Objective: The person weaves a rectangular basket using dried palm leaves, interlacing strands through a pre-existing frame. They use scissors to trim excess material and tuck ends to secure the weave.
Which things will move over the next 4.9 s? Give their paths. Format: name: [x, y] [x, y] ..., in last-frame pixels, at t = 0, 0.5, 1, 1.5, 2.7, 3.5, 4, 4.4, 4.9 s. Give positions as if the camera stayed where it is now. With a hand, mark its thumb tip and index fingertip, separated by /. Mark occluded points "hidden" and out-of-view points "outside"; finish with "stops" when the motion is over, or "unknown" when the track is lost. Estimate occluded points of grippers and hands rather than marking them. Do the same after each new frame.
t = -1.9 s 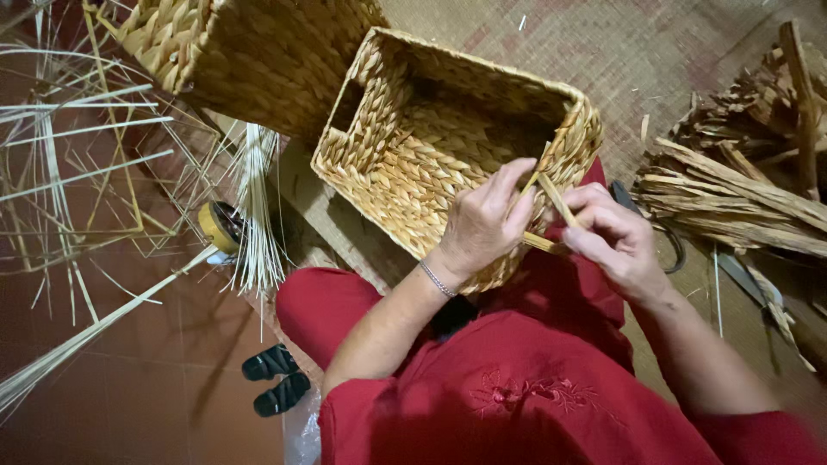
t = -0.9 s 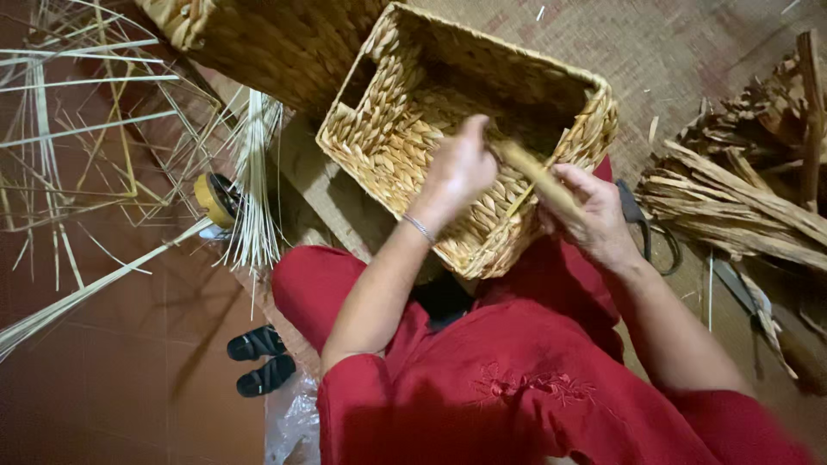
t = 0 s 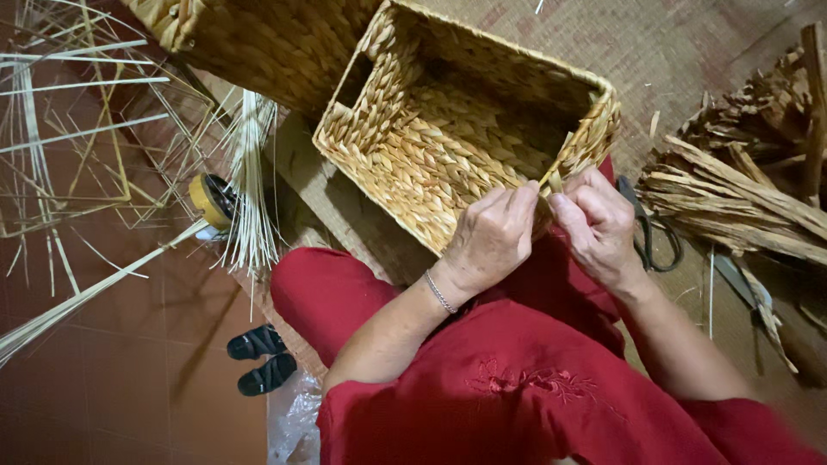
dried palm leaf strand: [554, 183] [542, 239] [539, 221] [543, 199] [552, 220] [525, 187] [516, 171] [537, 206] [526, 238]
left hand: [530, 204]/[534, 189] [555, 216]/[532, 189] [519, 177]/[516, 154] [534, 216]/[524, 194] [534, 216]/[536, 185] [522, 189]/[498, 126] [528, 219]/[522, 210] [525, 219]/[522, 215] [537, 222]/[525, 191]
right hand: [556, 197]/[565, 212] [523, 295]/[550, 304] [562, 200]/[551, 176] [550, 206]/[550, 208] [545, 247]/[560, 260] [544, 206]/[531, 191] [548, 215]/[558, 226] [536, 230]/[553, 248] [512, 299]/[518, 295]

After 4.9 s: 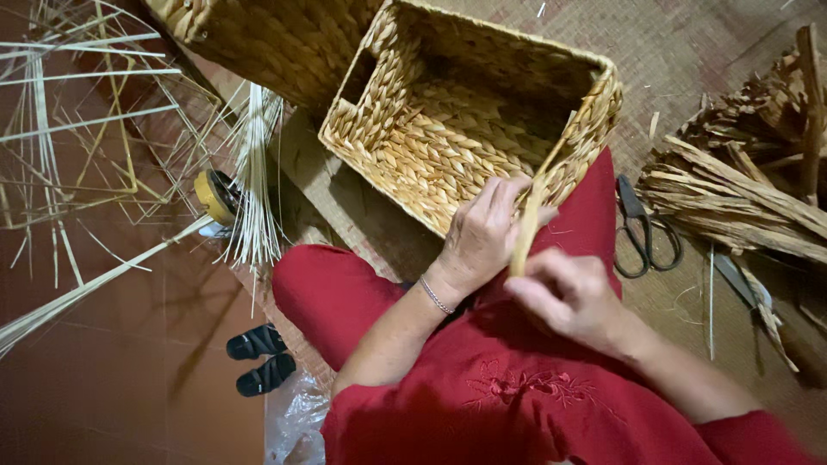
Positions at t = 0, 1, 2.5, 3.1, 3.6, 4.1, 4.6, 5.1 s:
dried palm leaf strand: [527, 230] [542, 203] [485, 249] [526, 181] [525, 200] [535, 223] [439, 195] [519, 189]
left hand: [539, 213]/[527, 182] [524, 218]/[512, 194] [509, 188]/[505, 188] [514, 177]/[501, 183] [516, 209]/[514, 194] [522, 218]/[516, 181] [506, 185]/[504, 179] [514, 183]/[499, 186]
right hand: [513, 292]/[520, 288] [544, 221]/[551, 213] [523, 261]/[535, 274] [531, 193]/[526, 180] [532, 209]/[550, 219] [522, 258]/[559, 262] [545, 196]/[542, 199] [530, 197]/[520, 186]

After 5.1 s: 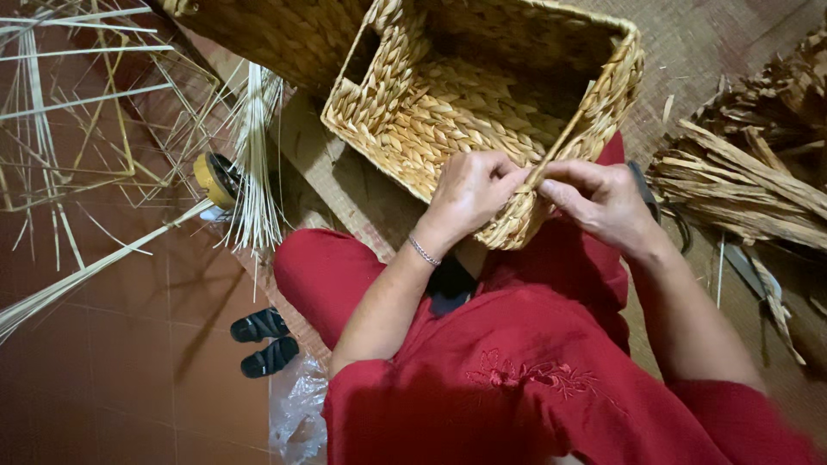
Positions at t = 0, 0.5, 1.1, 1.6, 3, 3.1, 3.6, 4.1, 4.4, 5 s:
dried palm leaf strand: [535, 176] [541, 178] [533, 221] [471, 184] [493, 177] [490, 179] [490, 144] [505, 163] [509, 181] [474, 172]
left hand: [530, 170]/[514, 172] [522, 206]/[520, 186] [520, 222]/[533, 186] [503, 175]/[489, 146] [465, 165]/[463, 148] [467, 167]/[460, 142] [463, 167]/[429, 131] [506, 185]/[501, 179] [502, 189]/[499, 184] [463, 164]/[448, 147]
right hand: [547, 185]/[536, 173] [546, 201]/[562, 194] [514, 249]/[544, 250] [550, 178]/[556, 158] [544, 185]/[535, 176] [553, 171]/[555, 163] [538, 172]/[536, 167] [521, 175]/[523, 168] [526, 185]/[529, 180] [566, 173]/[577, 163]

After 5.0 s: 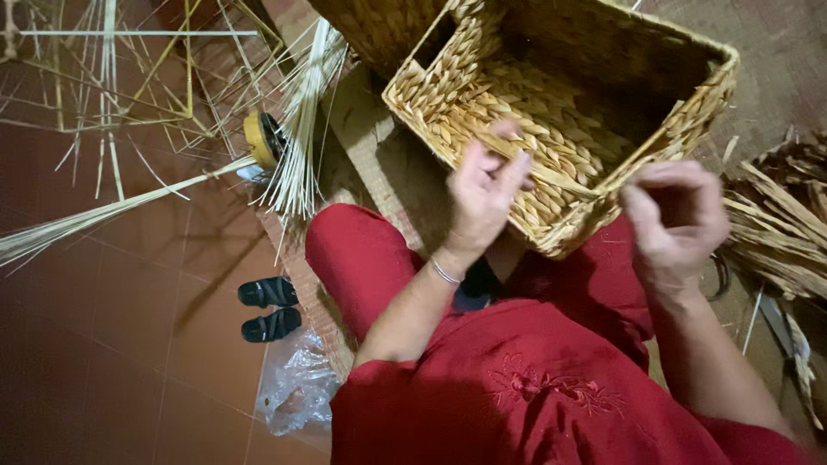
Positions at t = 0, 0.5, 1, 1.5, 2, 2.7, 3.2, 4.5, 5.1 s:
rectangular woven basket: [556, 101] [566, 93] [562, 92] [556, 97] [554, 94] [564, 91] [565, 92] [574, 89] [562, 90]
dried palm leaf strand: [536, 168] [564, 162] [554, 166] [556, 179] [555, 178] [564, 176] [611, 240] [592, 229] [559, 186]
left hand: [526, 157]/[514, 138] [521, 160]/[527, 117] [531, 170]/[544, 159] [563, 206]/[564, 185] [557, 205]/[570, 176] [564, 200]/[579, 170] [567, 208]/[580, 183] [571, 224]/[589, 183] [552, 176]/[496, 90]
right hand: [633, 184]/[649, 176] [599, 178]/[629, 189] [587, 214]/[615, 184] [576, 213]/[612, 191] [574, 213]/[593, 205] [577, 218]/[590, 214] [661, 278]/[660, 276] [610, 256]/[612, 285] [586, 201]/[611, 191]

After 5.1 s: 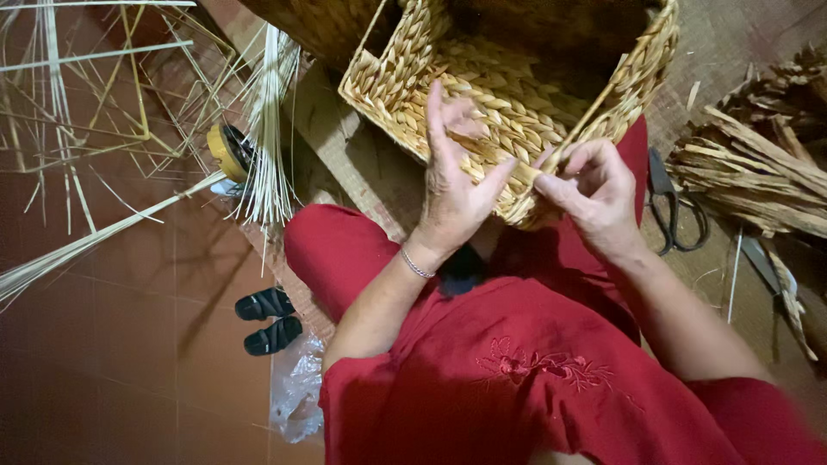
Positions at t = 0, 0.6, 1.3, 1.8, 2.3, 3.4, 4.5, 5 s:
dried palm leaf strand: [517, 168] [520, 166] [520, 173] [522, 175] [534, 177] [557, 213] [540, 218] [541, 216]
left hand: [507, 159]/[435, 81] [484, 158]/[499, 140] [525, 182]/[527, 164] [521, 185]/[537, 156] [502, 187]/[497, 151] [517, 205]/[513, 194] [538, 190]/[524, 194] [519, 211]/[520, 167]
right hand: [547, 179]/[571, 166] [548, 186]/[573, 165] [546, 189]/[571, 175] [549, 194]/[559, 181] [576, 189]/[581, 188] [598, 229]/[610, 234] [539, 238]/[553, 251] [539, 245]/[558, 260]

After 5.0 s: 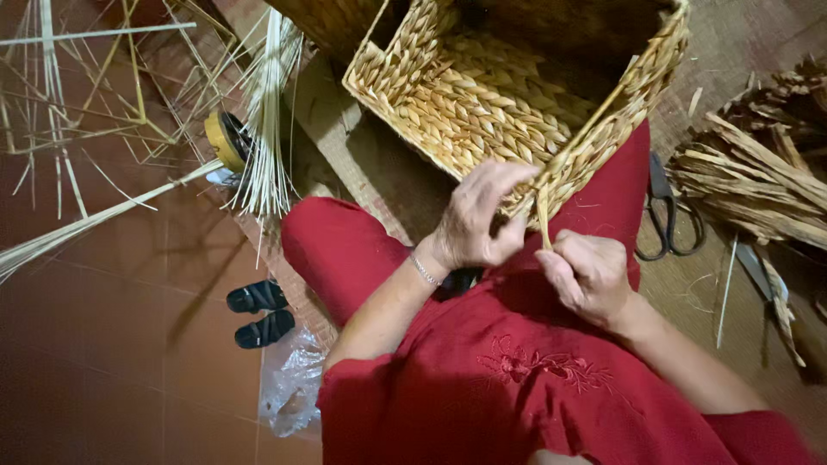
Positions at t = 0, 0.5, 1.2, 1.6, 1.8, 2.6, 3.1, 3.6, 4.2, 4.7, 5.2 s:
dried palm leaf strand: [544, 220] [510, 185] [508, 183] [520, 185] [519, 185] [522, 195] [522, 190] [523, 194] stops
left hand: [525, 213]/[528, 169] [506, 188]/[501, 154] [487, 185]/[499, 167] [492, 181]/[498, 170] [498, 176]/[510, 165] [514, 197]/[524, 191] [513, 198]/[530, 173] [513, 204]/[521, 190] [513, 213]/[515, 197] [512, 207]/[522, 198] [512, 206]/[519, 190]
right hand: [541, 249]/[560, 264] [552, 192]/[578, 172] [537, 187]/[561, 177] [531, 211]/[558, 183] [529, 212]/[556, 186] [530, 211]/[557, 193] [532, 210]/[557, 195] [529, 210]/[556, 197] [529, 213]/[552, 203] [534, 213]/[545, 203] [529, 219]/[538, 216]

